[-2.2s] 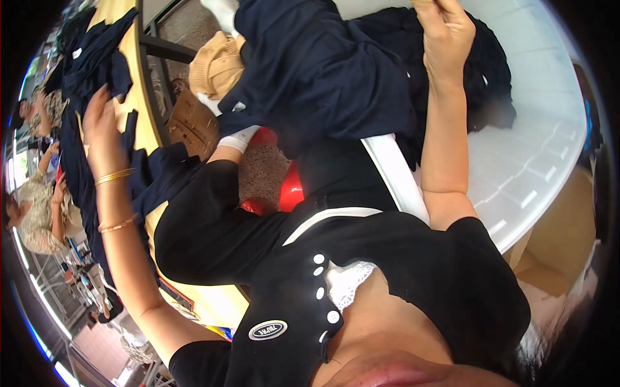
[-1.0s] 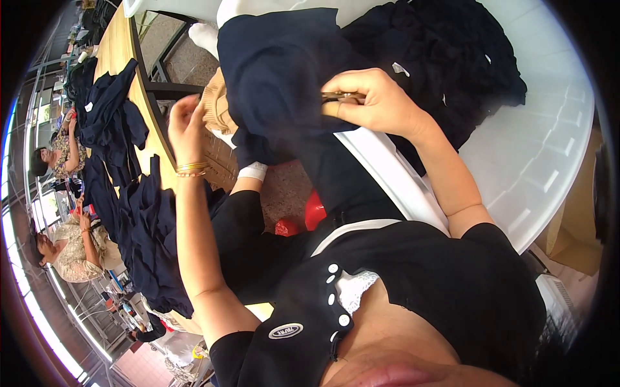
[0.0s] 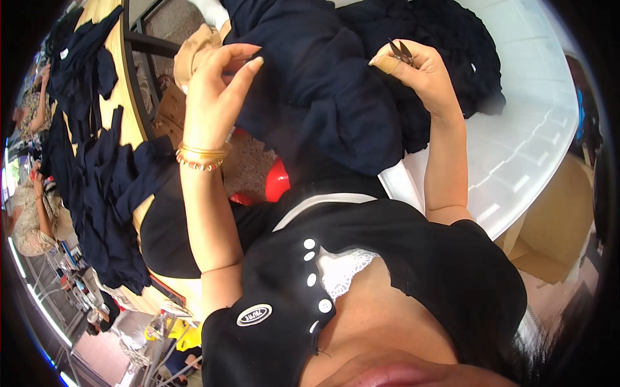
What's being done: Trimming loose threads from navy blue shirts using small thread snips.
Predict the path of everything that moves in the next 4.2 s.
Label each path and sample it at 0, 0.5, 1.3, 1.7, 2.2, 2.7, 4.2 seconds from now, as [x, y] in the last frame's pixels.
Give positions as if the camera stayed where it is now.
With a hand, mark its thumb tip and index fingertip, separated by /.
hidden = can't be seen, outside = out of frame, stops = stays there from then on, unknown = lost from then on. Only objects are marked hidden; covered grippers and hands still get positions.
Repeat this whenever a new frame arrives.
small metal thread snips: [403, 55] [399, 69] [359, 153] [364, 177] [406, 108] [439, 44] [397, 89]
navy blue shirt: [315, 87] [312, 108] [297, 122] [270, 128] [364, 166] [338, 126] [341, 145]
left hand: [259, 64]/[256, 53] [302, 138]/[286, 116] [326, 158]/[309, 163] [300, 161]/[295, 127] [275, 134]/[273, 122] [321, 116]/[315, 93] [325, 101]/[337, 85]
right hand: [378, 65]/[380, 69] [373, 78]/[368, 71] [342, 171]/[331, 153] [330, 176]/[331, 163] [596, 180]/[574, 145] [400, 52]/[390, 43] [361, 104]/[361, 81]

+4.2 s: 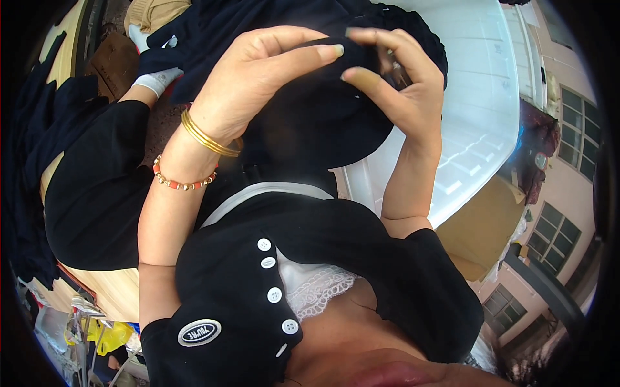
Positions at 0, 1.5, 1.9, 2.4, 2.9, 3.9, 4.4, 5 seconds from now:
small metal thread snips: [392, 66] [339, 49] [391, 56] [356, 59] [321, 54] [432, 30] hidden hidden
navy blue shirt: [315, 106] [307, 102] [303, 98] [294, 107] [290, 114] hidden hidden hidden
left hand: [319, 53]/[332, 44] [298, 54]/[312, 42] [293, 54]/[304, 42] [282, 63]/[295, 58] [282, 67]/[288, 58] unknown
right hand: [348, 70]/[359, 48] [338, 65]/[336, 34] [347, 59]/[361, 43] [333, 73]/[335, 31] [322, 71]/[314, 41] [434, 24]/[438, 8] [400, 26]/[397, 11] [364, 19]/[361, 4]

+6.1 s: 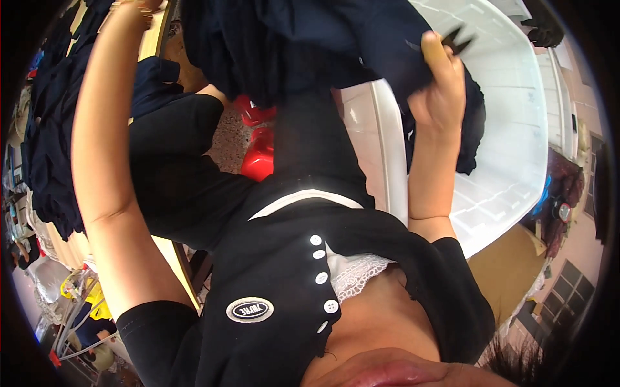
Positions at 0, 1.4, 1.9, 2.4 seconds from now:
small metal thread snips: [452, 44] [385, 18] [326, 64] [339, 51]
navy blue shirt: [310, 44] [256, 59] [259, 61] [262, 64]
left hand: outside [280, 71]/[298, 70] [260, 65]/[276, 51] [259, 68]/[274, 61]
right hand: [427, 42]/[408, 35] [370, 29]/[366, 40] [308, 81]/[310, 64] [313, 66]/[309, 39]

